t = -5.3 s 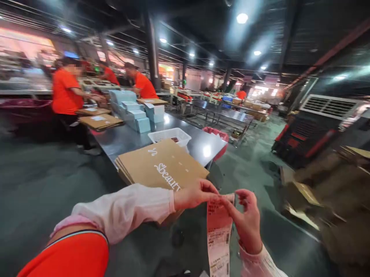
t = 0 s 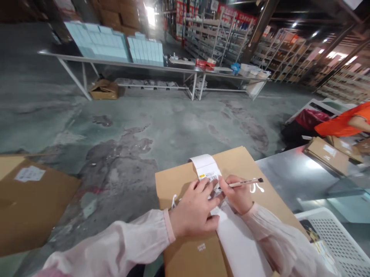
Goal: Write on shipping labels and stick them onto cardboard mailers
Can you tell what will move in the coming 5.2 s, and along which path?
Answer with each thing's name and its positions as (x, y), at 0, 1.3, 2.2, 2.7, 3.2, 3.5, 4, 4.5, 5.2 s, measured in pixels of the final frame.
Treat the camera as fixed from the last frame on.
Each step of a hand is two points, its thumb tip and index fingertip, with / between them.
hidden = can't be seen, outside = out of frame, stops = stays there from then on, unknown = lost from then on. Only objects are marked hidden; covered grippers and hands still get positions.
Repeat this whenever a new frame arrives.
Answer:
right hand: (221, 176)/(228, 191) (223, 177)/(231, 191) (226, 177)/(234, 191) (227, 177)/(236, 191) (227, 177)/(235, 191) (227, 177)/(235, 191) (228, 176)/(235, 190) (228, 177)/(238, 190) (229, 176)/(234, 188)

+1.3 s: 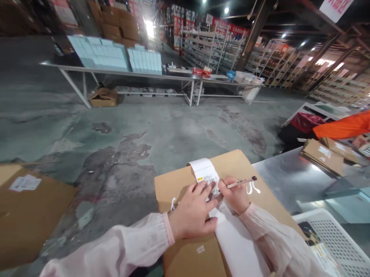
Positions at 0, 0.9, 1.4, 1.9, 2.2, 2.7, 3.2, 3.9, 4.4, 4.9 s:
slim pen with black tip: (236, 185) (238, 184) (238, 183) (238, 183) (238, 183) (238, 183) (238, 182) (242, 182) stops

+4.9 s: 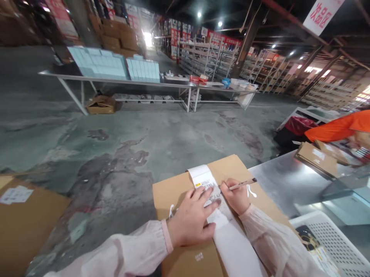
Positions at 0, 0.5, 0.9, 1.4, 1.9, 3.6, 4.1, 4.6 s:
long white shipping label strip: (225, 228) (225, 229) (215, 235) (214, 239) hidden (107, 256) (141, 239) outside
slim pen with black tip: (238, 185) (271, 183) hidden hidden hidden hidden hidden hidden
brown cardboard mailer: (217, 221) (217, 221) (217, 221) (217, 221) (217, 221) (217, 221) (201, 250) outside
white shipping label: hidden hidden hidden hidden hidden hidden (195, 243) outside
left hand: (216, 226)/(221, 202) (212, 223)/(220, 204) (207, 233)/(216, 222) (207, 252)/(215, 235) unknown
right hand: (223, 182)/(231, 194) (257, 179)/(261, 190) unknown

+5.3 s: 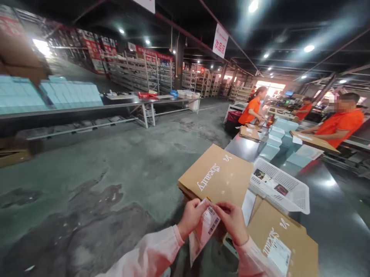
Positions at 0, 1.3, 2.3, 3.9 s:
long white shipping label strip: (203, 229) (213, 190) (192, 234) (220, 214)
brown cardboard mailer: (217, 178) hidden (278, 242) hidden
white shipping label: (207, 222) hidden (276, 251) hidden
white shipping label: hidden (222, 164) (202, 217) hidden
left hand: (211, 202)/(203, 210) (217, 173)/(216, 179) (206, 205)/(204, 208) (220, 207)/(219, 215)

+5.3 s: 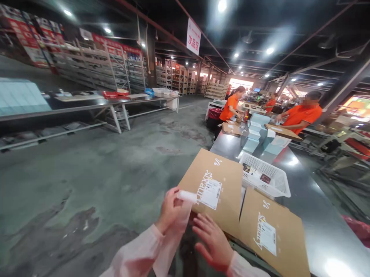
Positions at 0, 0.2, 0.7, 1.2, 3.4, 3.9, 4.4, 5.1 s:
long white shipping label strip: (175, 231) (185, 219) (273, 257) outside hidden hidden hidden hidden
brown cardboard mailer: (213, 189) (213, 189) (281, 235) (257, 233) stops
white shipping label: (211, 194) (211, 194) (288, 244) (279, 250) stops
left hand: (184, 199)/(186, 194) (187, 188)/(190, 188) (268, 242)/(257, 236) outside unknown
right hand: (200, 238)/(195, 220) (233, 214)/(241, 211) outside/(332, 275) unknown

